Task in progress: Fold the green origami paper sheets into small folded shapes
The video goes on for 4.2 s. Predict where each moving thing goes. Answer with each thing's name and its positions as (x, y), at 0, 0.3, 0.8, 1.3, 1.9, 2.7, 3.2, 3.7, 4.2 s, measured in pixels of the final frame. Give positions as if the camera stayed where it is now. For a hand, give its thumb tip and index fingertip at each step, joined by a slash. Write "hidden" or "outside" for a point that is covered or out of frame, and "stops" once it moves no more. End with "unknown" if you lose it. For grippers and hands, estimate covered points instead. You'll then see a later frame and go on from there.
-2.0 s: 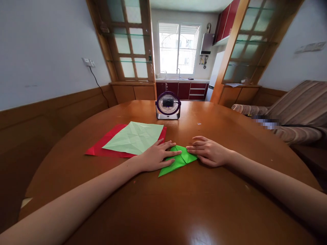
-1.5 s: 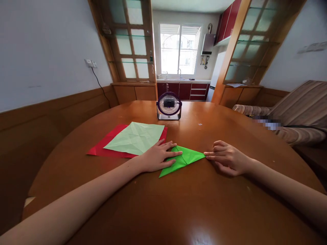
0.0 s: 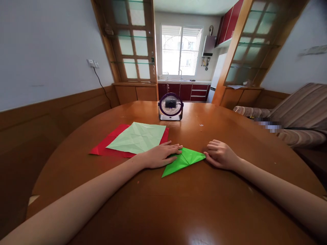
bright green folded origami paper: (183, 160) (183, 160) (182, 160) (182, 160) (182, 160) (181, 160) (181, 149) (185, 152) (186, 148)
left hand: (177, 159)/(184, 154) (177, 158)/(184, 154) (176, 158)/(183, 153) (176, 160)/(183, 152) (172, 159)/(183, 155) (175, 154)/(182, 154) (174, 153)/(184, 149) (174, 152)/(176, 152) (177, 155)/(178, 156)
right hand: (206, 154)/(211, 161) (206, 152)/(212, 160) (191, 159)/(184, 158) (193, 159)/(185, 157) (194, 160)/(186, 157) (196, 168)/(187, 161) (197, 152)/(192, 152) (195, 152)/(188, 149) (194, 155)/(192, 156)

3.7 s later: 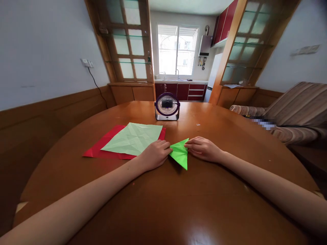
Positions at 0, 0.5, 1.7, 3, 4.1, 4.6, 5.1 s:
bright green folded origami paper: (181, 152) (182, 148) (179, 149) (180, 152) (175, 142) (175, 147) (173, 156)
left hand: (169, 152)/(172, 152) (173, 156)/(174, 156) (169, 152)/(169, 154) (172, 154)/(171, 153) (173, 143)/(175, 142) (173, 146)/(173, 142) (174, 148)/(175, 150)
right hand: (191, 152)/(183, 149) (190, 155)/(188, 156) (185, 150)/(178, 143) (180, 156)/(179, 147) (182, 142)/(180, 142) (185, 138)/(184, 138) (181, 142)/(181, 146)

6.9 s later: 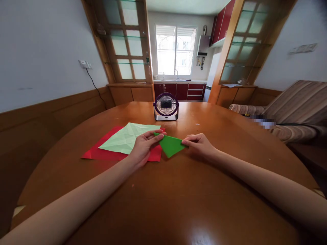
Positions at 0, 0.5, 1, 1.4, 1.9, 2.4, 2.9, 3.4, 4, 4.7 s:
bright green folded origami paper: (171, 146) (170, 151) (170, 151) (170, 151) (171, 154) (172, 155) (178, 155) stops
left hand: (164, 136)/(162, 132) (167, 138)/(164, 140) (165, 135)/(165, 139) (164, 133)/(164, 136) (170, 141)/(168, 136) (172, 144)/(168, 139) (170, 150)/(174, 150) (172, 159)/(180, 152) (184, 180)/(181, 152) (170, 154)/(173, 151)
right hand: (182, 143)/(184, 149) (177, 149)/(177, 151) (178, 150)/(178, 152) (178, 151)/(177, 153) (178, 150)/(177, 154) (178, 148)/(179, 154) (180, 146)/(180, 149) (181, 147)/(180, 148) (184, 157)/(178, 146) (183, 158)/(178, 147)

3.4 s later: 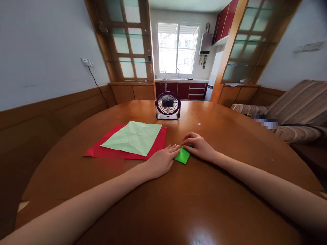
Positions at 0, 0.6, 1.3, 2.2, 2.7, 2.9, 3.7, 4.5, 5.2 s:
bright green folded origami paper: (182, 156) (183, 156) (181, 155) (177, 153) (178, 154) (179, 154) (178, 148) (174, 147) (175, 147)
left hand: (174, 158)/(182, 151) (187, 179)/(184, 151) (172, 153)/(175, 150) (167, 154)/(166, 157) (167, 152)/(161, 156) (172, 154)/(166, 152) (171, 145)/(169, 144) (171, 148)/(169, 144) (165, 143)/(161, 145)
right hand: (184, 146)/(182, 147) (187, 156)/(180, 146) (186, 158)/(180, 146) (173, 160)/(171, 145) (182, 160)/(181, 143) (183, 154)/(180, 143) (182, 148)/(183, 144) (172, 149)/(170, 142) (175, 151)/(174, 140)

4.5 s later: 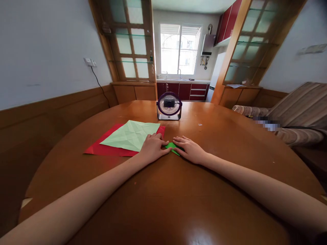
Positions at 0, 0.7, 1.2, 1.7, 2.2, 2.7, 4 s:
red paper sheet: (127, 141) (127, 141) (121, 145) (121, 145) (121, 145) (120, 144) (124, 143)
left hand: (172, 148)/(169, 144) (166, 143)/(161, 146) (164, 144)/(160, 145) (164, 143)/(161, 147) (157, 143)/(154, 140) (149, 140)/(152, 135) (158, 141)/(158, 138)

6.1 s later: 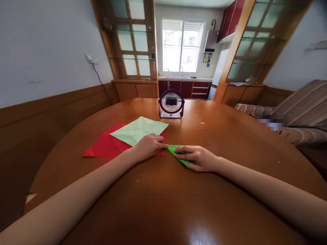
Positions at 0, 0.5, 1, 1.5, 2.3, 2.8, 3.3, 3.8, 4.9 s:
left hand: (166, 147)/(167, 147) (164, 147)/(167, 147) (163, 146)/(168, 141) (162, 146)/(167, 146) (161, 148)/(166, 149) (163, 147)/(164, 149) (159, 150)/(162, 152) (161, 152)/(169, 149) (163, 153)/(169, 150)
right hand: (186, 163)/(174, 159) (188, 164)/(176, 162) (189, 164)/(177, 163) (181, 162)/(173, 149) (185, 162)/(172, 159) (188, 164)/(171, 162) (189, 161)/(174, 161) stops

